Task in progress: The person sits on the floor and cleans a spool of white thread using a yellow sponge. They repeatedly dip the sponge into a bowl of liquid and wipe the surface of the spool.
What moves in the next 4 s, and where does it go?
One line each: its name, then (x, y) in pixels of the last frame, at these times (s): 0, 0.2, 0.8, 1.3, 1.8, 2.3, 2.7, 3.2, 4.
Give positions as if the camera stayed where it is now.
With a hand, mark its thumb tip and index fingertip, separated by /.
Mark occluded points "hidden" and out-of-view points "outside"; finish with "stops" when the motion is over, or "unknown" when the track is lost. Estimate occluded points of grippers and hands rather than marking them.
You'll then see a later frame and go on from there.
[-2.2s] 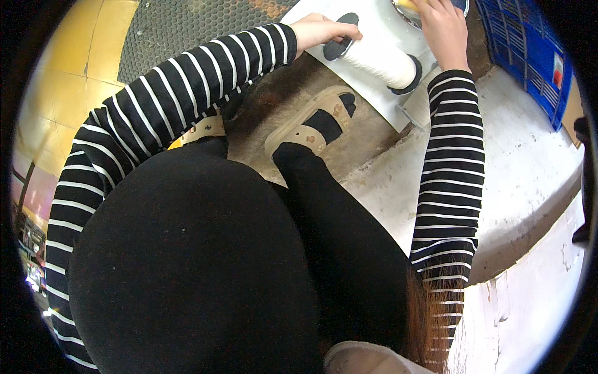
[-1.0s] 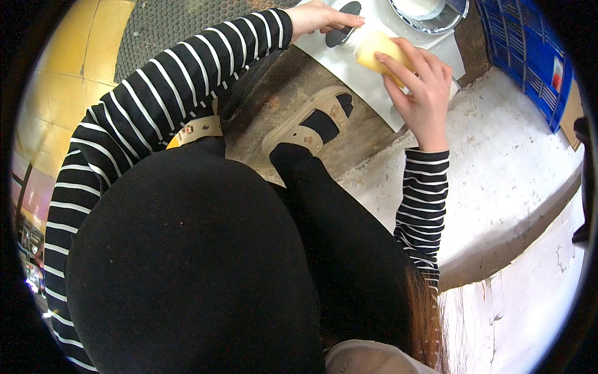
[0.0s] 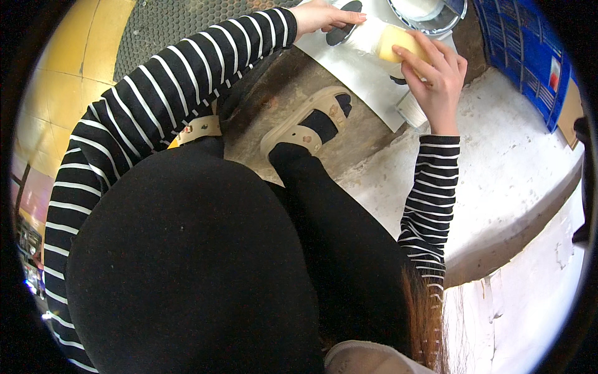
yellow sponge: (400, 45) (413, 35) (391, 50) (437, 28) outside stops
left hand: (363, 21)/(361, 18) (363, 19)/(361, 17) (364, 19)/(357, 24) (365, 23)/(356, 23) (357, 26)/(350, 35) (365, 28)/(357, 39) stops
right hand: (406, 63)/(397, 49) (419, 53)/(413, 37) (402, 68)/(395, 51) (441, 42)/(445, 25) (446, 2)/outside (391, 42)/(393, 35) (394, 39)/(398, 38) (462, 52)/(466, 51) (463, 24)/(466, 25)

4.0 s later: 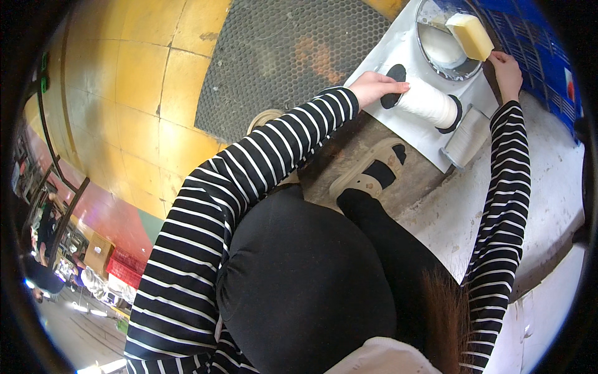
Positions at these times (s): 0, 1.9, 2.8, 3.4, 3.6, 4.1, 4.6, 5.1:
yellow sponge: (470, 36) (450, 117) (459, 119) (449, 130) (442, 118) (444, 105) (458, 100) (468, 103)
right hand: (490, 54)/(493, 54) (461, 135)/(456, 110) (463, 139)/(459, 116) (454, 148)/(450, 126) (452, 138)/(445, 115) (457, 127)/(450, 102) (467, 118)/(459, 94) (476, 120)/(467, 97)

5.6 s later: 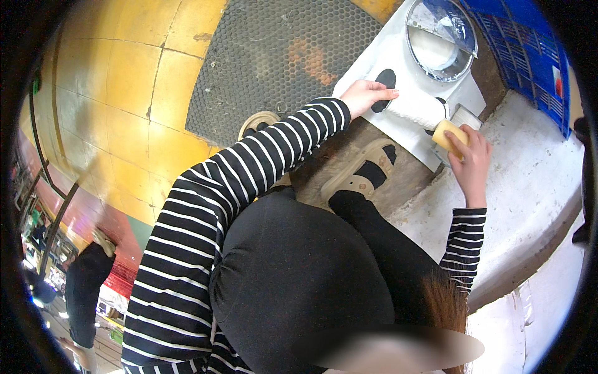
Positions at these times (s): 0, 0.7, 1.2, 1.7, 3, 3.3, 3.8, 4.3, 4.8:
white thread spool with black ends: (413, 106) (414, 102) (413, 103) (413, 103) (413, 103) (412, 106) (416, 91) (415, 93) (410, 92)
yellow sponge: (449, 137) (446, 58) (459, 132) (455, 133) (475, 97) (449, 55) (466, 84) (457, 119) (422, 108)
left hand: (398, 95)/(387, 94) (399, 91)/(394, 97) (400, 92)/(394, 97) (399, 92)/(393, 97) (399, 94)/(392, 98) (407, 82)/(393, 87) stops
right hand: (455, 152)/(452, 129) (450, 71)/(449, 51) (464, 148)/(464, 130) (462, 150)/(458, 133) (477, 112)/(479, 91) (454, 70)/(451, 50) (471, 99)/(470, 81) (464, 135)/(460, 119) (433, 129)/(428, 111)

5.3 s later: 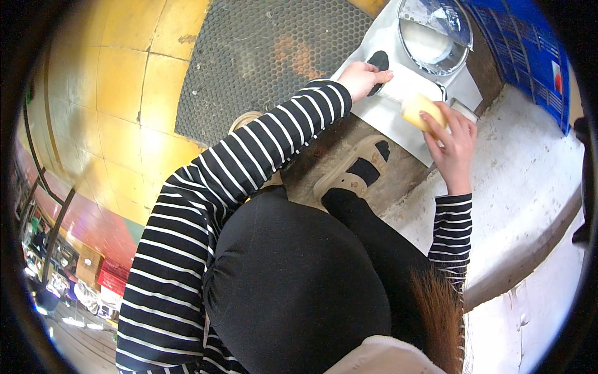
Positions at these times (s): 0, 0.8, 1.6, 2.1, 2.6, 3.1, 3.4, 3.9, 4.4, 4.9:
white thread spool with black ends: (406, 88) (406, 93) (399, 107) (407, 91) (407, 89) (405, 92) (405, 95) (400, 104) (404, 98) (404, 97)
yellow sponge: (423, 113) (452, 118) (446, 59) (455, 67) (451, 118) (450, 122) (440, 118) (453, 123) (440, 45) (449, 59)
left hand: (394, 76)/(382, 84) (387, 90)/(374, 82) (388, 98)/(377, 100) (393, 85)/(385, 88) (393, 82)/(377, 77) (389, 94)/(375, 82) (386, 103)/(372, 84) (387, 97)/(377, 98) (389, 80)/(382, 91) (388, 79)/(381, 91)
right hand: (435, 134)/(429, 117) (461, 134)/(455, 117) (450, 69)/(451, 49) (457, 78)/(458, 59) (458, 133)/(454, 116) (455, 137)/(451, 119) (448, 135)/(444, 117) (460, 136)/(456, 117) (443, 55)/(442, 40) (453, 73)/(451, 56)

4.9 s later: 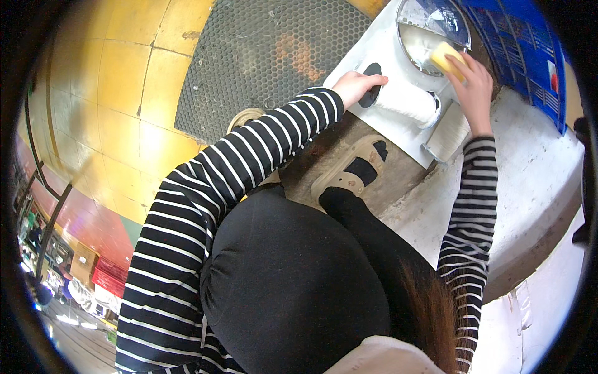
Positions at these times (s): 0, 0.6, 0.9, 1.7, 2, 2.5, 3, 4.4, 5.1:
white thread spool with black ends: (403, 97) (401, 99) (401, 99) (396, 108) (406, 89) (404, 92) (404, 89) (402, 96) (405, 98)
yellow sponge: (448, 61) (442, 128) (445, 123) (449, 109) (463, 70) (435, 53) (412, 125) (407, 120) (449, 116)
left hand: (387, 79)/(380, 91) (385, 80)/(379, 92) (386, 82)/(378, 93) (380, 102)/(377, 104) (382, 97)/(377, 84) (389, 80)/(384, 92) (390, 74)/(385, 87) (385, 97)/(377, 94) (386, 93)/(381, 103)
right hand: (451, 74)/(449, 57) (451, 145)/(445, 128) (455, 138)/(448, 123) (457, 120)/(452, 102) (470, 80)/(472, 64) (437, 56)/(441, 44) (408, 129)/(423, 113) (405, 127)/(418, 108) (453, 133)/(448, 115)

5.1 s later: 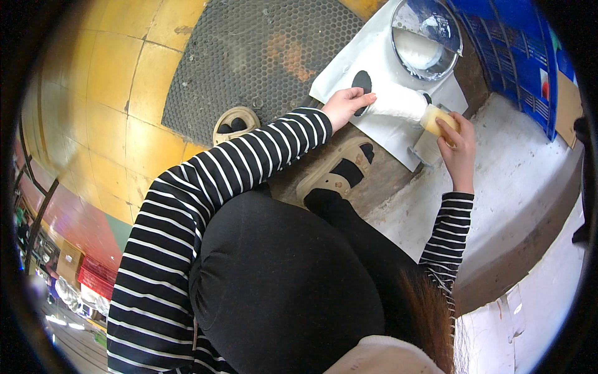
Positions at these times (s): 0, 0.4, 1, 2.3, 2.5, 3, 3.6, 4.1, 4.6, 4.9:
white thread spool with black ends: (394, 101) (393, 103) (391, 105) (395, 98) (393, 96) (394, 103) (396, 101) (396, 99) (435, 88) (432, 59)
yellow sponge: (438, 121) (434, 119) (433, 118) (425, 113) (415, 117) (433, 126) (421, 54) (447, 75) (472, 114) (465, 85)
left hand: (376, 95)/(370, 105) (375, 99)/(368, 100) (370, 113)/(365, 106) (379, 99)/(372, 95) (377, 100)/(371, 90) (377, 85)/(372, 98) (376, 83)/(373, 93) (381, 86)/(371, 93) (417, 80)/(415, 83) (422, 56)/(416, 56)
right hand: (442, 137)/(437, 119) (440, 133)/(434, 116) (442, 131)/(432, 115) (431, 132)/(428, 113) (426, 135)/(420, 117) (437, 139)/(434, 119) (427, 68)/(423, 50) (450, 85)/(453, 68) (476, 130)/(478, 111) (469, 100)/(467, 81)

